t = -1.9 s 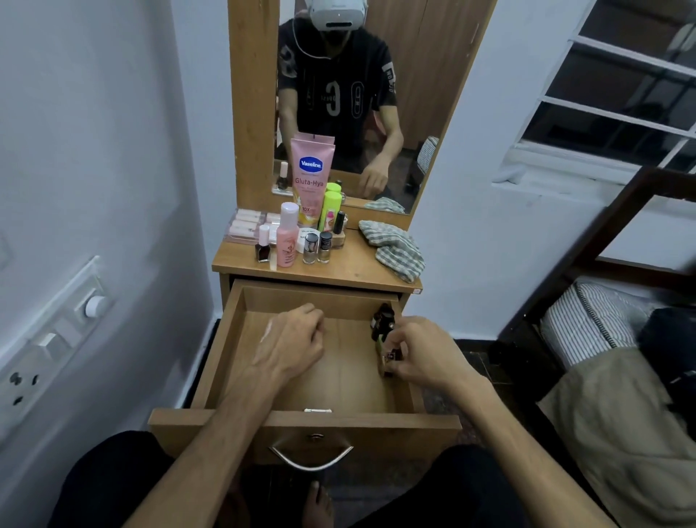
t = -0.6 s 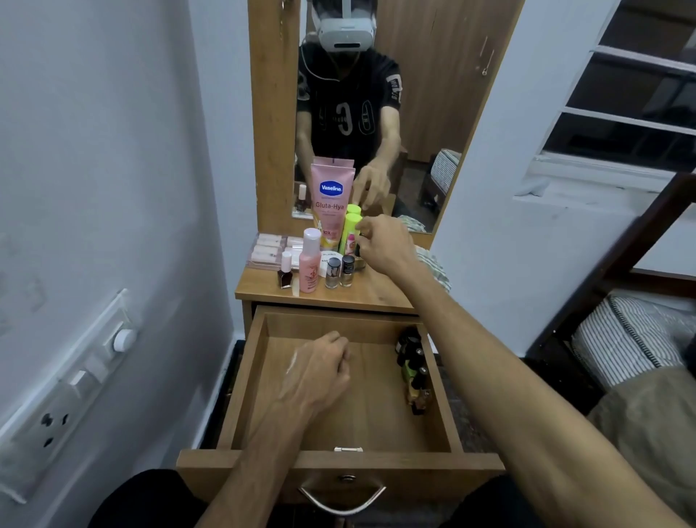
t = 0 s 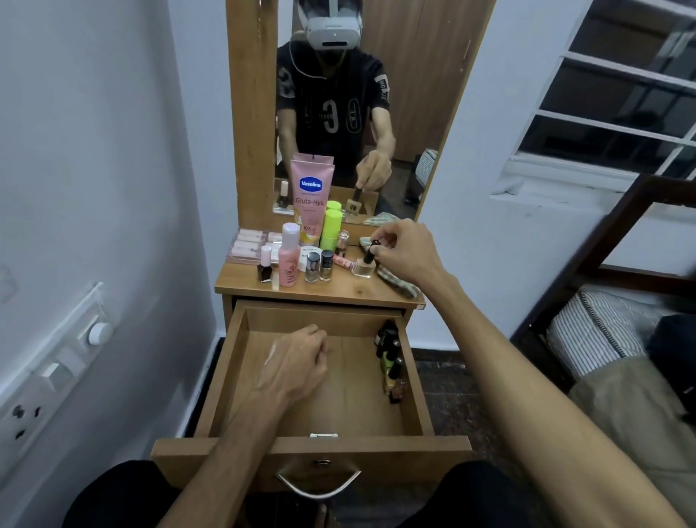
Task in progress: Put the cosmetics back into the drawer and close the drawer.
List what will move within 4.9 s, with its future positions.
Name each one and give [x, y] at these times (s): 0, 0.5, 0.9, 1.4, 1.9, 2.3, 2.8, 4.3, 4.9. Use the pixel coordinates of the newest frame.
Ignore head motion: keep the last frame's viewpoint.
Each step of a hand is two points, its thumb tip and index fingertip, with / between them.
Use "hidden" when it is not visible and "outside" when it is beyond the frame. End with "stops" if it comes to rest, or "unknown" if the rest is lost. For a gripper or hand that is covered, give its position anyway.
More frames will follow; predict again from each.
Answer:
beige nail polish with black cap: [367, 261] [399, 358] [404, 399] [400, 407] stops
pink lip balm tube: [344, 262] [344, 262] [344, 262] [344, 262] [344, 262] [342, 263] [404, 387] [407, 420] [407, 420]
right hand: [377, 247]/[372, 244] [402, 333]/[414, 339] [400, 384]/[418, 391] [398, 393]/[416, 393] [365, 271]/[364, 271] [355, 272]/[357, 275] [396, 379]/[406, 377] [380, 308]/[379, 303] [344, 247]/[347, 240]

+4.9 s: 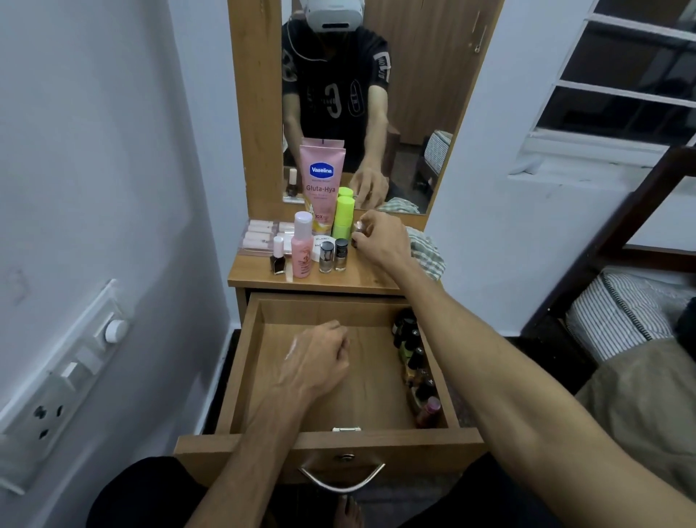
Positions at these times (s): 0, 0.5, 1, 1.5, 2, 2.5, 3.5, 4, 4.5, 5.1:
nail polish with rose-gold cap: [357, 232] [398, 328] [425, 405] [420, 401] [416, 397] [414, 397] [422, 420] stops
glitter nail polish with dark grey cap: [340, 255] [340, 255] [340, 255] [340, 255] [340, 255] [340, 255] [344, 254] [388, 322] stops
right hand: [357, 235]/[360, 227] [398, 324]/[403, 316] [425, 413]/[433, 403] [423, 414]/[433, 391] [423, 397]/[427, 382] [426, 402]/[426, 395] [345, 256]/[336, 241] [389, 323]/[387, 312] [397, 322]/[390, 317] [390, 313]/[388, 314]

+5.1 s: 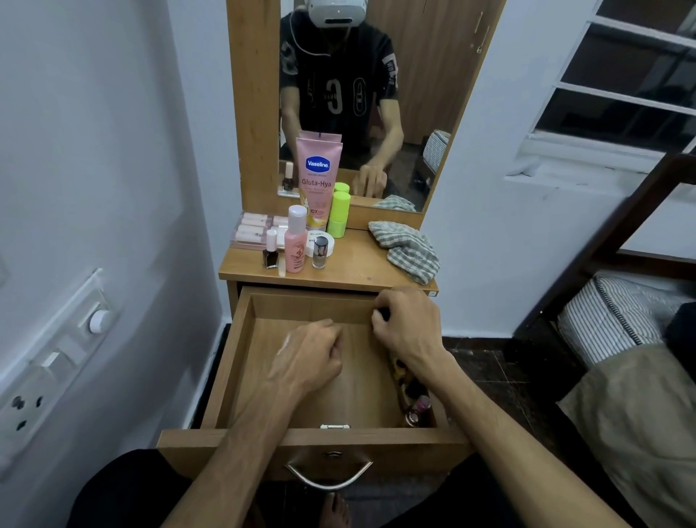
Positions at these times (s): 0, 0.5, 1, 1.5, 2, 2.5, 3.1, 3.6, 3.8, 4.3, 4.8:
silver nail polish: [320, 253] [325, 253] [379, 322] [384, 321] [383, 320] [384, 323] [384, 328] [384, 328] [384, 328] hidden hidden
pink bottle with pale cap: [295, 240] [295, 240] [295, 240] [295, 240] [295, 240] [295, 240] [365, 306] [377, 396] stops
dark nail polish with white cap: [270, 250] [270, 250] [270, 250] [270, 250] [270, 250] [270, 250] [270, 250] [270, 250] [270, 250] [270, 251] [325, 273]
left hand: [333, 343]/[337, 348] [328, 347]/[334, 351] [331, 343]/[336, 348] [330, 345]/[337, 347] [331, 343]/[338, 347] [327, 348]/[332, 352] [329, 336]/[328, 343] [341, 355]/[340, 360] [340, 356]/[338, 361] [339, 353]/[336, 361] [330, 347]/[330, 353]
right hand: [382, 310]/[381, 312] [323, 251]/[321, 238] [376, 325]/[378, 315] [383, 326]/[382, 320] [379, 326]/[380, 314] [292, 226]/[306, 203] [361, 279]/[368, 278] [366, 361]/[378, 359] [367, 363]/[375, 355] [275, 244]/[273, 215] [325, 268]/[323, 253]

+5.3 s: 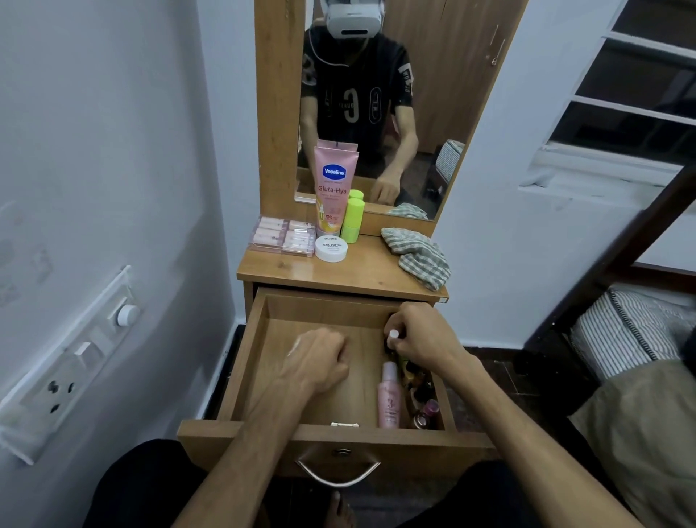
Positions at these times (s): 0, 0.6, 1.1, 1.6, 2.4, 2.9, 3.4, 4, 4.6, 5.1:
small round white jar: [331, 248] [331, 248] [330, 247] [347, 257] [362, 338] [369, 336] stops
pink Vaseline tube: [333, 191] [333, 191] [333, 191] [333, 191] [333, 191] [333, 191] [339, 197] [372, 342] [348, 376] [330, 378]
left hand: [344, 343]/[340, 352] [341, 348]/[339, 355] [341, 356]/[345, 360] [340, 357]/[342, 356] [339, 362]/[339, 355] [335, 356]/[337, 352] [334, 346]/[336, 346] [320, 315]/[323, 325] [327, 320]/[321, 323] [325, 332]/[316, 328]
right hand: [399, 341]/[391, 344] [402, 337]/[391, 337] [323, 256]/[336, 238] [335, 264]/[355, 236] [361, 351]/[364, 332] [354, 182]/[361, 155] [349, 177]/[345, 164] [381, 290]/[379, 296] [337, 327]/[326, 330] [344, 336]/[329, 318]

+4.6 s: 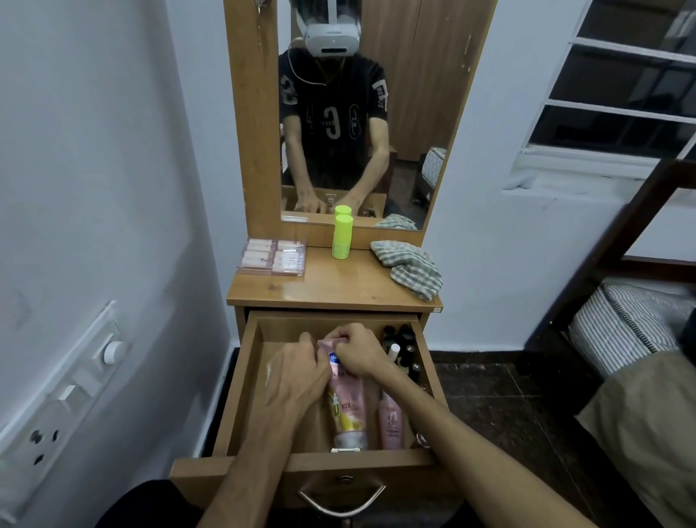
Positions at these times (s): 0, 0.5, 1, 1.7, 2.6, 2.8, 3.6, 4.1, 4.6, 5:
pink Vaseline tube: [347, 396] [329, 400] [336, 400] [338, 386] [333, 414] [328, 427] [334, 435] [321, 433] stops
neon green bottle: [341, 236] [341, 236] [341, 236] [341, 236] [359, 248] [366, 293] [373, 367] [377, 361] stops
clear case of press-on nails: [273, 257] [273, 257] [273, 257] [273, 257] [273, 257] [273, 257] [273, 257] [273, 257] [274, 257] [278, 281]
left hand: [321, 339]/[315, 343] [321, 352]/[311, 348] [342, 356]/[317, 350] [351, 362]/[313, 341] [336, 373]/[297, 350] [327, 390]/[307, 357] [344, 402]/[341, 404] [320, 334]/[322, 342] [269, 265]/[256, 252] [250, 281]/[241, 271]
right hand: [332, 346]/[321, 350] [340, 354]/[324, 337] [384, 270]/[369, 267] [391, 261]/[382, 252] [353, 236]/[362, 228] [360, 278]/[367, 271] [367, 361]/[375, 350] [341, 295]/[341, 290] [300, 265]/[300, 267] [291, 298]/[304, 275]

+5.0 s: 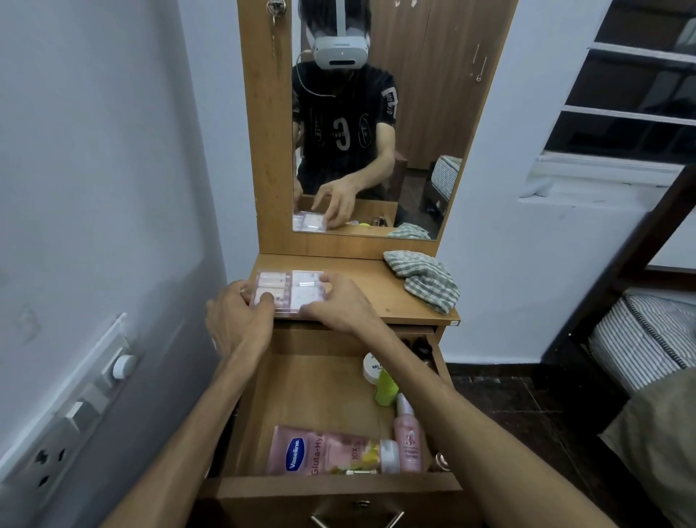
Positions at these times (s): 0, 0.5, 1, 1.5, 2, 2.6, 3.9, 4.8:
wooden drawer: [346, 428] [346, 428] [346, 428] [346, 428] [346, 428] [355, 427] [348, 338] [356, 329]
clear case of press-on nails: [289, 293] [304, 329] [310, 376] [308, 376] [311, 382] [323, 388] hidden hidden
left hand: [262, 292]/[252, 282] [272, 322]/[268, 313] [296, 369]/[300, 364] [297, 390]/[304, 381] [311, 395]/[314, 379] [329, 485]/[345, 356] [326, 338]/[325, 309] [331, 306]/[327, 307]
right hand: [303, 310]/[316, 287] [333, 350]/[335, 334] [335, 382]/[333, 375] [339, 392]/[324, 375] [331, 398]/[329, 380] [364, 485]/[348, 368] [374, 343]/[369, 309] [377, 300]/[371, 306]

